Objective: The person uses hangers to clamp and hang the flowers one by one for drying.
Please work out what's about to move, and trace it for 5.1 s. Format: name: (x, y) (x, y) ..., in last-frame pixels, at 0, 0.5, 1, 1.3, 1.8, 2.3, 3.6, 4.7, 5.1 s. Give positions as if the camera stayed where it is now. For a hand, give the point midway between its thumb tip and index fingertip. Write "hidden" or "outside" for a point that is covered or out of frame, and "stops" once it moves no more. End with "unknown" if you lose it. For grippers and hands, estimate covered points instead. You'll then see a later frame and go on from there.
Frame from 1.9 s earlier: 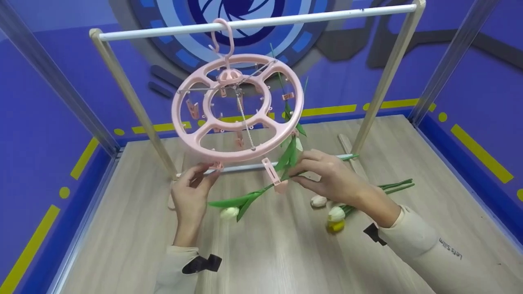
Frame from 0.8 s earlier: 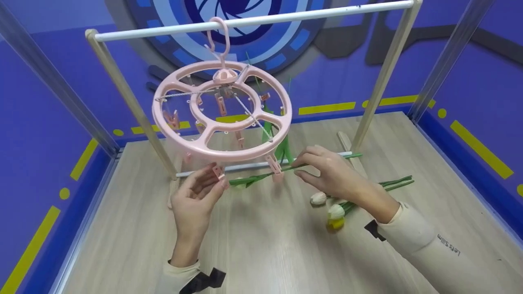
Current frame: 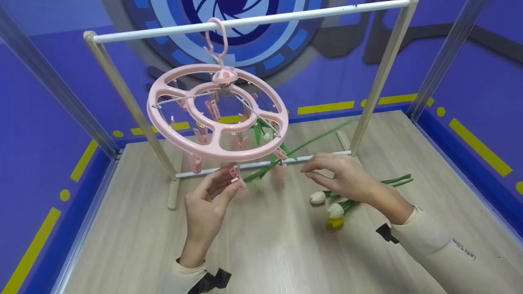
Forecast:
pale pink tulip: (333, 194) (333, 194) (333, 194) (333, 194) (356, 184) (356, 186) (317, 186) (269, 181) (266, 182)
left hand: (239, 180) (240, 180) (239, 182) (238, 182) (238, 183) (237, 183) (243, 182) (254, 180) (254, 180)
right hand: (308, 177) (341, 173) (361, 177) (367, 184) (370, 188) (370, 188) (330, 190) (281, 185) (276, 186)

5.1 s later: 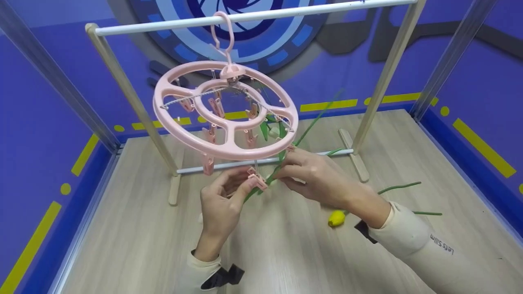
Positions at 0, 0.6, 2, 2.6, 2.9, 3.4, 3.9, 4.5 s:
pale pink tulip: (271, 180) (270, 181) (273, 180) (271, 181) (272, 179) (272, 174) (273, 164) (277, 161)
left hand: (257, 178) (255, 177) (217, 158) (220, 159) (220, 161) (225, 163) (237, 171) (243, 173)
right hand: (280, 184) (280, 184) (288, 180) (288, 181) (288, 181) (292, 179) (294, 175) (314, 176)

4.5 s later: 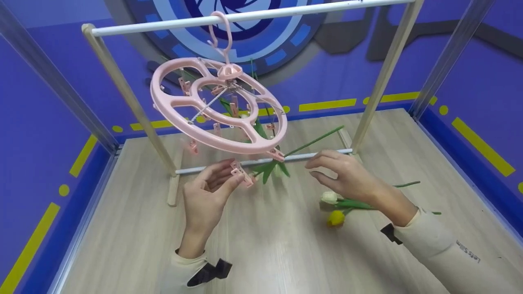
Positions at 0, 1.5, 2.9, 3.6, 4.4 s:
yellow tulip: (355, 206) (368, 197) (360, 175) (359, 170) (355, 168)
white tulip: (365, 207) (365, 207) (360, 202) (352, 203) (338, 203)
right hand: (312, 176) (379, 194) (376, 175) (369, 170) (365, 169)

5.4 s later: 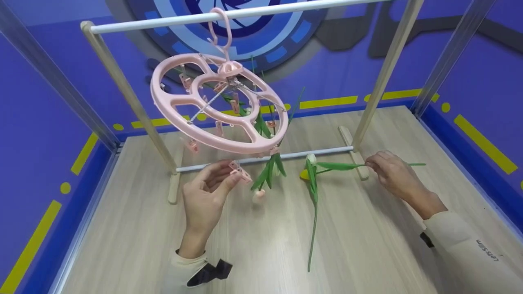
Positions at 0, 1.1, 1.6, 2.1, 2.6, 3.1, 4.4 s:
yellow tulip: (357, 166) (360, 176) (360, 172) (361, 171) (361, 174) (364, 180) (365, 178)
white tulip: (315, 208) (319, 216) (318, 212) (316, 203) (313, 202) (320, 214) (348, 162)
right hand: (369, 168) (372, 177) (374, 175) (374, 174) (375, 174) (376, 184) (379, 181)

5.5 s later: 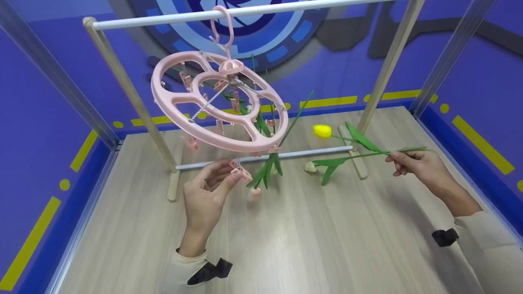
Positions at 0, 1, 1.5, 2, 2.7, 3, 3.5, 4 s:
yellow tulip: (376, 150) (361, 158) (343, 168) (325, 170) (295, 171) (286, 171) (276, 173) (275, 173)
left hand: (239, 172) (238, 169) (243, 168) (247, 166) (257, 165) (261, 163) (264, 164) (265, 163)
right hand: (392, 162) (377, 166) (360, 173) (340, 173) (308, 173) (297, 174) (286, 174) (285, 175)

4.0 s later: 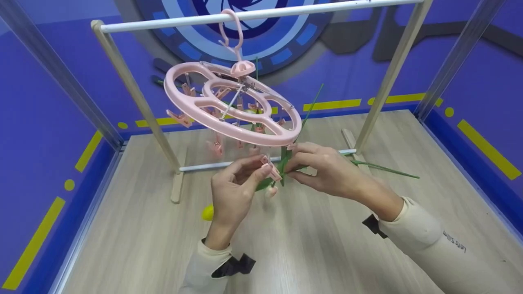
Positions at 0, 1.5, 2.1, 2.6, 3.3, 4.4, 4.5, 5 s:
yellow tulip: (280, 176) (285, 173) (287, 172) (286, 171) (288, 165) (277, 157) stops
left hand: (271, 166) (221, 146) (227, 147) (225, 149) (233, 153) (232, 158) stops
right hand: (290, 178) (300, 175) (299, 175) (299, 174) (308, 173) (355, 156) (359, 156) (378, 161)

